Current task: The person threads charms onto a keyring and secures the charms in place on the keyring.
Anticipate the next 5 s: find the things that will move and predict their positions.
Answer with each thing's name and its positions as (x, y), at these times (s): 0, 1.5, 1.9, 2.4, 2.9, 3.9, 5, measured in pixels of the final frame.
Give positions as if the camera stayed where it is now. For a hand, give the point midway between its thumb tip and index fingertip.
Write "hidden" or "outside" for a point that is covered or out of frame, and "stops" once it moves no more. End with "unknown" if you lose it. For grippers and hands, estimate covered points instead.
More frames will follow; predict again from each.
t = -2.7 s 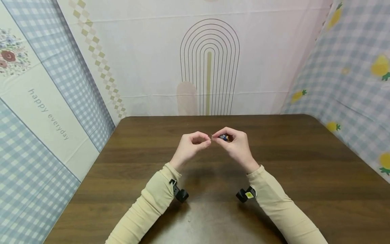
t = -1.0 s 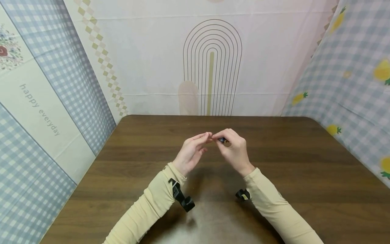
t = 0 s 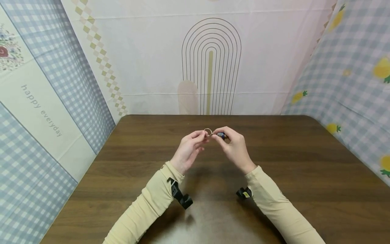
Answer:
metal split keyring: (208, 132) (210, 135) (209, 138) (207, 138) (206, 144) (208, 144) (209, 148)
small blue figure charm: (221, 135) (222, 136) (222, 137) (221, 141) (219, 147) (220, 148) (220, 150)
left hand: (209, 133) (210, 134) (211, 136) (208, 134) (208, 138) (209, 140) (209, 146)
right hand: (215, 135) (215, 137) (215, 136) (212, 141) (211, 146) (212, 145) (213, 149)

